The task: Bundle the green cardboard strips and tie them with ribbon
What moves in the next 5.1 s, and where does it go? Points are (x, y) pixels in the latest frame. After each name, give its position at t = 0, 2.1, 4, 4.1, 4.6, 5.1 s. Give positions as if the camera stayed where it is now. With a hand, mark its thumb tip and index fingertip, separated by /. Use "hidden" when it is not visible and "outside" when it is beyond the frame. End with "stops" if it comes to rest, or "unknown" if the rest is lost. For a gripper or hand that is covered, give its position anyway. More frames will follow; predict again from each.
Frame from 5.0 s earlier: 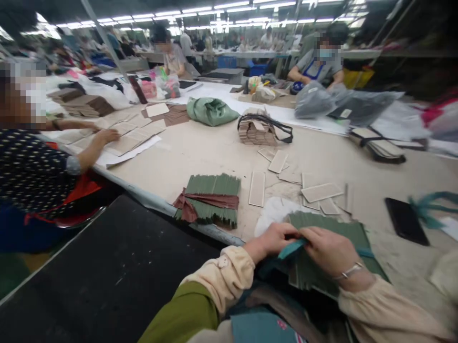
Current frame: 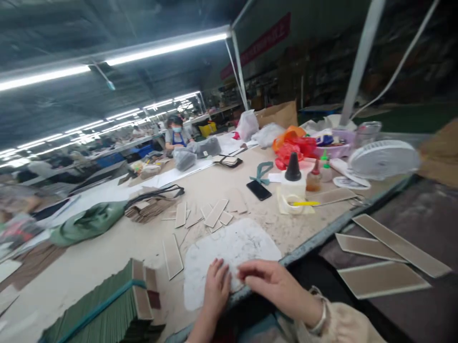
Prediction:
knotted teal ribbon: (263, 172) (263, 172) hidden (237, 182) (239, 267) (256, 296)
small bunch of beige cardboard strips: (217, 213) (226, 208) (209, 237) stops
left hand: (228, 272)/(230, 264) (229, 205)/(223, 206) (222, 266)/(226, 267) (221, 263)/(225, 266) (231, 265)/(239, 268) (253, 295)/(257, 299)
right hand: (245, 278)/(237, 272) (243, 224)/(240, 220) unknown

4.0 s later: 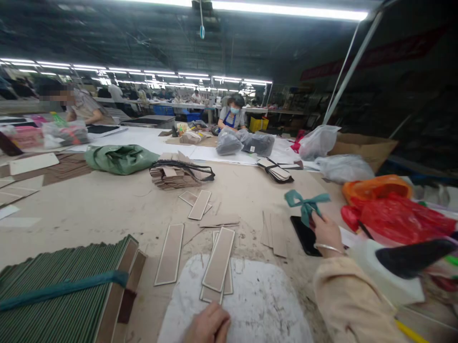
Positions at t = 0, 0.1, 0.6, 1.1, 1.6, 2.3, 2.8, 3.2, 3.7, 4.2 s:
knotted teal ribbon: hidden (297, 218) outside hidden hidden hidden hidden hidden hidden hidden
left hand: (225, 320)/(228, 326) (227, 321)/(230, 327) outside outside unknown

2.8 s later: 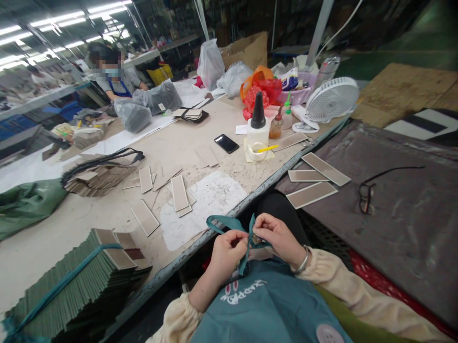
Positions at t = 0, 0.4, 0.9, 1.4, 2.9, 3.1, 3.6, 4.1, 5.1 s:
right hand: (254, 231)/(257, 230) (256, 241)/(249, 234) (259, 237)/(251, 232) (257, 237)/(248, 219) (252, 235)/(249, 220) (252, 234)/(250, 219) (252, 239)/(247, 216) (254, 238)/(247, 216) (257, 239)/(248, 224)

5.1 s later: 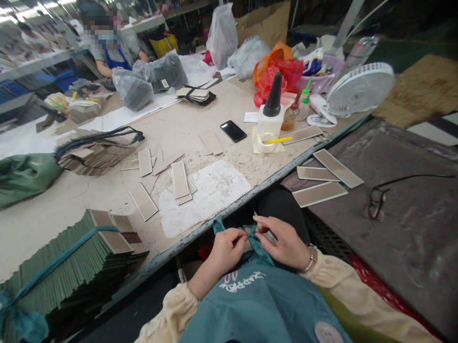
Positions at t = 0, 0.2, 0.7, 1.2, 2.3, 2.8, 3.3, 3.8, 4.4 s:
knotted teal ribbon: (249, 235) (248, 233) (243, 233) (245, 236) (242, 245) (242, 250) (244, 246) stops
left hand: (245, 238)/(250, 240) (245, 239)/(250, 241) (243, 241)/(249, 244) (244, 242)/(249, 247) (243, 265)/(249, 265) (241, 261)/(245, 262) (244, 257)/(243, 258) (244, 252)/(242, 254) (240, 251)/(241, 253)
right hand: (260, 236)/(253, 221) (257, 240)/(247, 219) (254, 241)/(248, 212) (256, 247)/(246, 214) (255, 260)/(240, 228) (253, 259)/(241, 227) (250, 253)/(243, 223) stops

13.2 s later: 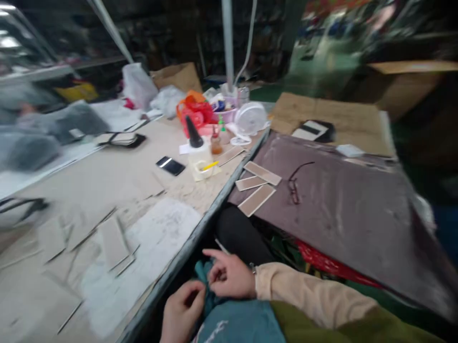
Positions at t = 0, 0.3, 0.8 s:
knotted teal ribbon: (205, 281) (200, 285) (196, 287)
right hand: (211, 291)/(201, 252) (209, 288)/(203, 250) (210, 291)/(191, 268)

